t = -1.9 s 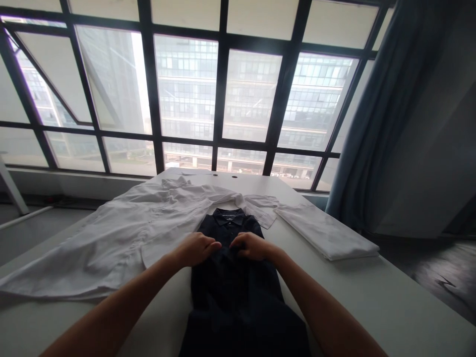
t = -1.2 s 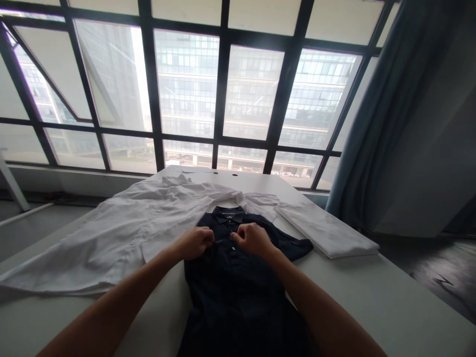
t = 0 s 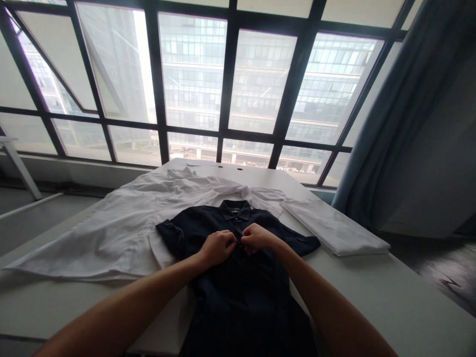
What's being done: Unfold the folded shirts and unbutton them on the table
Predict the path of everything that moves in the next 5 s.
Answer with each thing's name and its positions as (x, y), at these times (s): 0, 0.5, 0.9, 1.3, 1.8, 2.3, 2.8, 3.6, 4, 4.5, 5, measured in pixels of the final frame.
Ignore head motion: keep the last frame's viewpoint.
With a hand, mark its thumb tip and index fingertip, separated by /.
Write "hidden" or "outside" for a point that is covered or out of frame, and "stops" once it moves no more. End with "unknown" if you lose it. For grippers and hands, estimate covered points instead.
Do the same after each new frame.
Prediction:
left hand: (235, 243)/(238, 245) (235, 241)/(236, 242) (234, 240)/(236, 241) (233, 239)/(234, 241) (232, 237)/(234, 240) (235, 248)/(237, 251) (239, 235)/(238, 240) (234, 230)/(231, 236) (235, 233)/(233, 239) (235, 245)/(234, 249) (236, 225)/(230, 234)
right hand: (243, 243)/(244, 246) (241, 242)/(245, 244) (239, 240)/(242, 243) (239, 240)/(241, 245) (240, 238)/(240, 241) (238, 226)/(243, 236) (242, 230)/(241, 235) (237, 234)/(239, 237) (248, 236)/(249, 239) (240, 229)/(244, 233) (238, 227)/(237, 229)

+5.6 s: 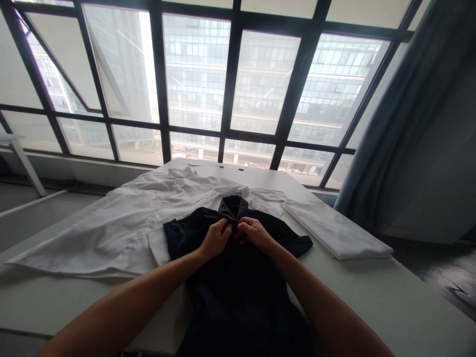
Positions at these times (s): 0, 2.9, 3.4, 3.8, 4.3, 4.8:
dark navy short-sleeved shirt: (239, 275) (129, 217) stops
white shirt: (337, 230) (337, 225) (320, 212) (261, 233) (241, 231) (237, 227)
left hand: (232, 226)/(228, 233) (201, 217)/(201, 208) (202, 217)/(202, 208) (204, 210)/(206, 208) (224, 227)/(220, 213) (214, 211)/(217, 201)
right hand: (236, 226)/(239, 229) (307, 222)/(307, 221) (319, 191)/(315, 191) (251, 213)/(253, 206) (259, 229)/(260, 218) (260, 210)/(259, 206)

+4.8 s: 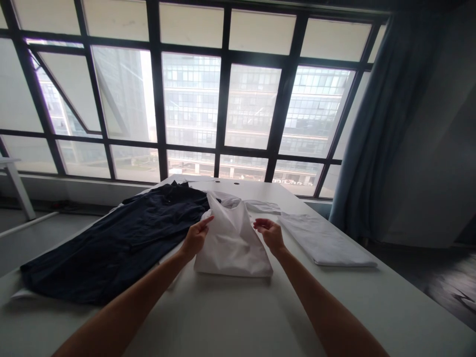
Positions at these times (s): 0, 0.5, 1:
white shirt: (233, 241) (230, 243) (247, 252)
left hand: (211, 226)/(213, 217) (213, 231)/(207, 221) (198, 225)/(200, 221)
right hand: (255, 223)/(254, 220) (251, 238)/(251, 230) (274, 238)/(267, 239)

